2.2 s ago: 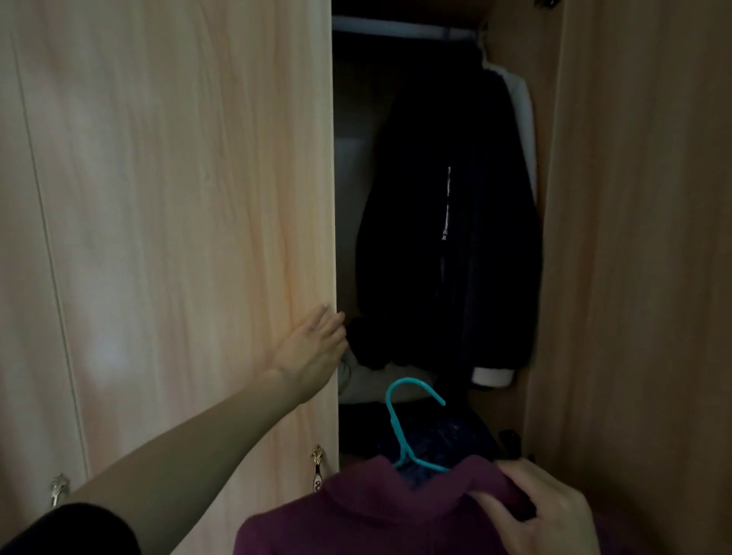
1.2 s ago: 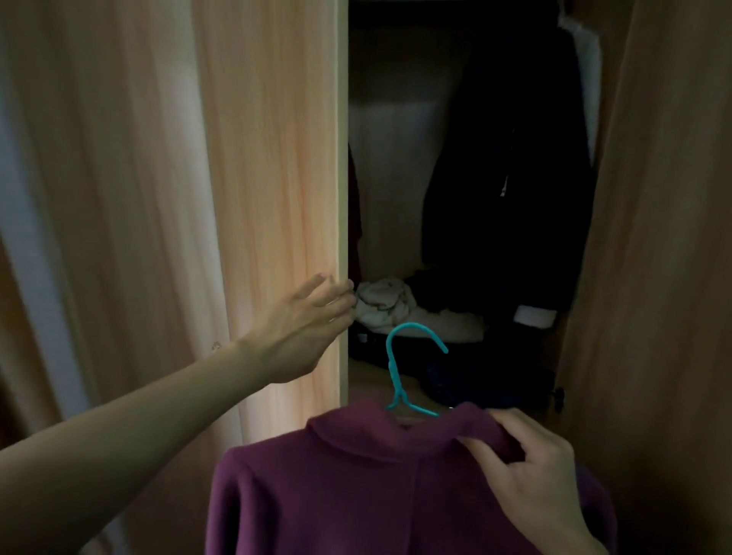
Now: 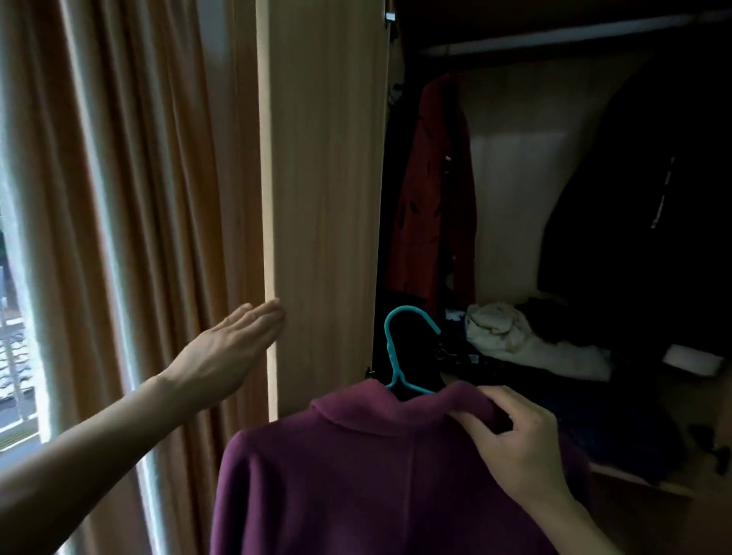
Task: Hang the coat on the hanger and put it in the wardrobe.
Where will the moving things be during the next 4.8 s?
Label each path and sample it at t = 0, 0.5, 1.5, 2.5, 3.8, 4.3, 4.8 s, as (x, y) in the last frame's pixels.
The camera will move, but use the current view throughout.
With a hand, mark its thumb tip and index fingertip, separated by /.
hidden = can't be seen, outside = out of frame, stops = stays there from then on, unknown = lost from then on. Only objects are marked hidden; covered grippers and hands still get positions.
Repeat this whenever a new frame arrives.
purple coat on teal hanger: (395, 481) (405, 469) (476, 411) (499, 257) (470, 166) (452, 142) (443, 144)
light wooden wardrobe door: (337, 235) (331, 228) (382, 45) stops
right hand: (454, 414)/(461, 399) (456, 394)/(468, 380) (542, 321)/(560, 308) (546, 185)/(559, 175) (500, 112)/(504, 106) (475, 85)/(480, 78) (467, 97)/(468, 90)

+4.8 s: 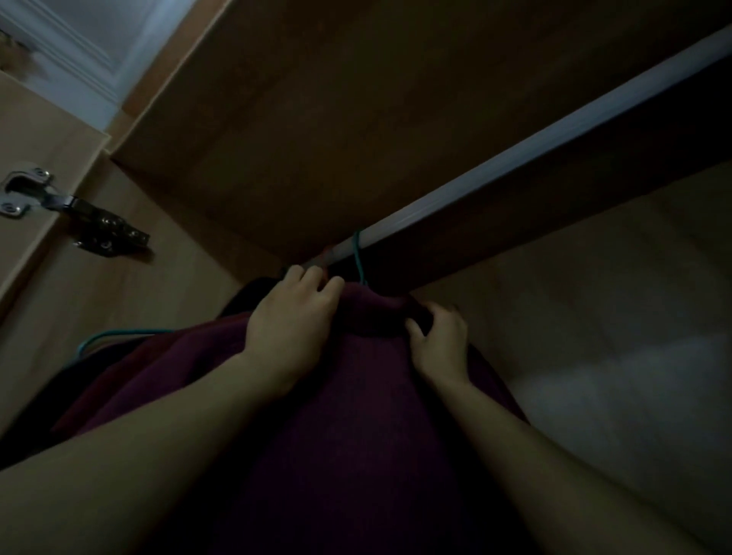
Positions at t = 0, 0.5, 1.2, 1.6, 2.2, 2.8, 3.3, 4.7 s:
purple coat on teal hanger: (360, 441) (298, 480) outside stops
left hand: (329, 309)/(336, 284) (322, 378)/(312, 306) (330, 539)/(309, 420) outside outside unknown
right hand: (409, 319)/(411, 307) (348, 357)/(374, 327) (367, 476)/(386, 425) outside outside unknown

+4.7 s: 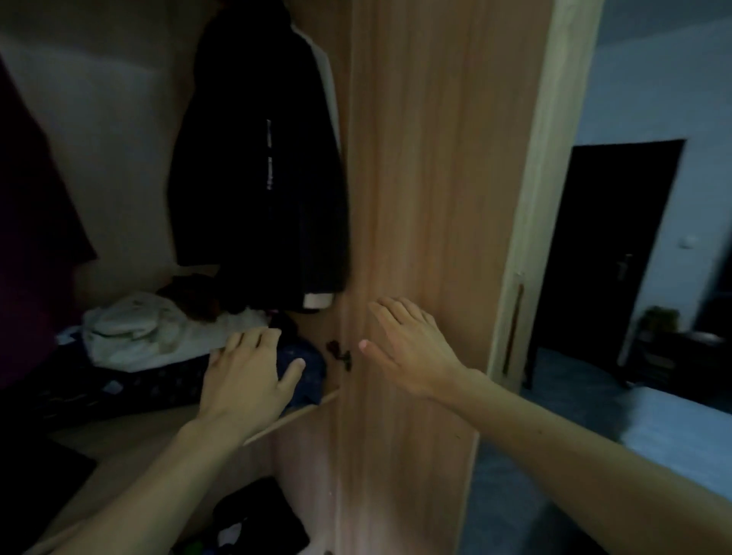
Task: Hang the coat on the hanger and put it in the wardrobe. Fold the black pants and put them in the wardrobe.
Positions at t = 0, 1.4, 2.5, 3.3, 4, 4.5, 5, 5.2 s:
left hand: (301, 356)/(278, 330) outside outside outside outside outside outside outside

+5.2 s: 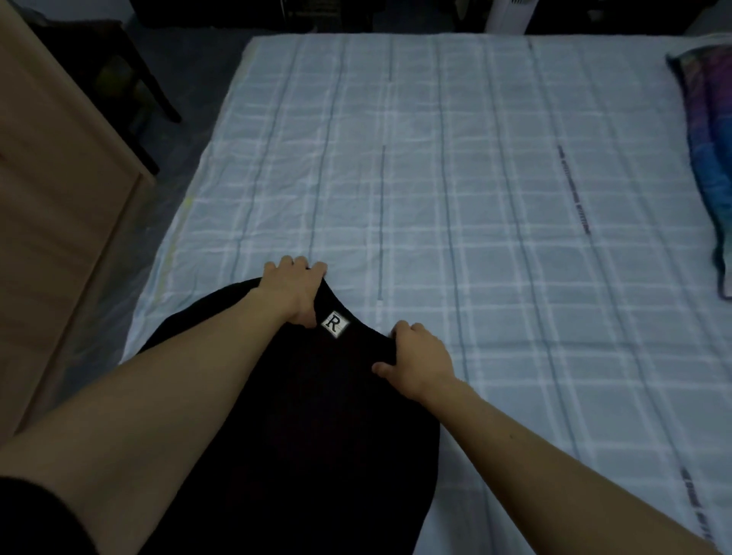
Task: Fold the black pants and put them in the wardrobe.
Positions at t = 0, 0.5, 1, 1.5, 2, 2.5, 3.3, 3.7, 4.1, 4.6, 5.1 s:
black pants: (315, 452) (269, 480) outside outside outside outside outside outside stops
left hand: (311, 325)/(320, 274) (288, 325)/(303, 288) outside unknown
right hand: (372, 364)/(394, 340) (434, 378)/(442, 373) unknown

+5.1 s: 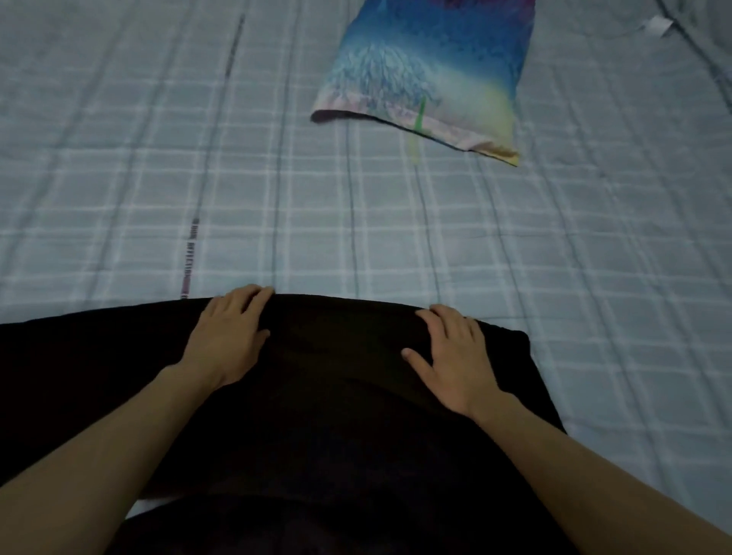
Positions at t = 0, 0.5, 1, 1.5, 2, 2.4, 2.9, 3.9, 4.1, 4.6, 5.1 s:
black pants: (297, 446) (306, 444) (316, 445) (271, 515) outside outside outside outside outside outside outside
left hand: (263, 336)/(263, 291) (245, 306)/(248, 291) (198, 330)/(205, 307) (147, 407)/(171, 374) outside outside (264, 554)/(242, 477) outside outside outside outside
right hand: (406, 347)/(420, 312) (442, 327)/(469, 321) (474, 321)/(473, 300) (530, 363)/(513, 332) outside/(552, 550) outside/(489, 532) (402, 525)/(419, 451) outside outside outside outside

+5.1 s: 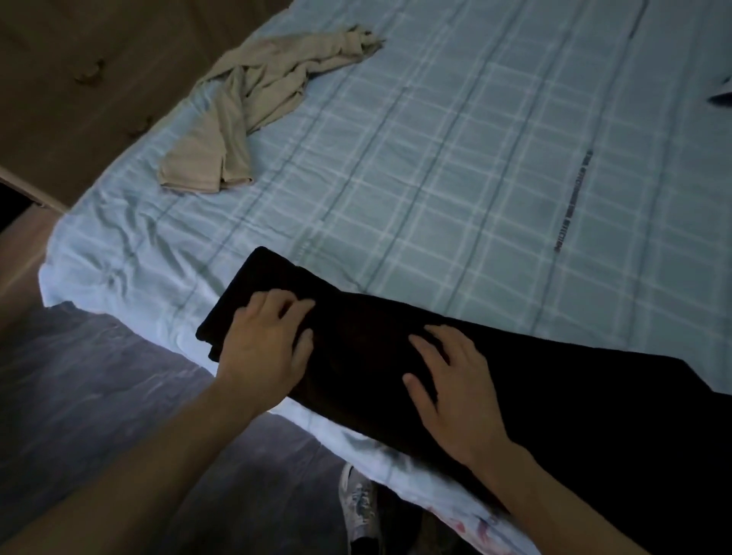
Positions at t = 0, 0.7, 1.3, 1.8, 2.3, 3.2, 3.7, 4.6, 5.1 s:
black pants: (503, 412) (513, 424) (513, 424) (513, 424) (513, 424) (513, 424) (513, 424) (499, 402) (627, 455)
left hand: (311, 331)/(310, 301) (336, 322)/(324, 278) (458, 379)/(440, 327) (520, 383)/(507, 326) (535, 390)/(535, 340) (397, 371)/(382, 325) (331, 355)/(298, 306) (253, 331)/(239, 317) (458, 355)/(458, 299)
right hand: (409, 371)/(416, 336) (370, 387)/(406, 330) (511, 394)/(534, 355) (562, 419)/(597, 365) (576, 522)/(588, 446) (464, 427)/(468, 377) (406, 410)/(429, 343) (285, 324)/(304, 284) (452, 303)/(437, 266)

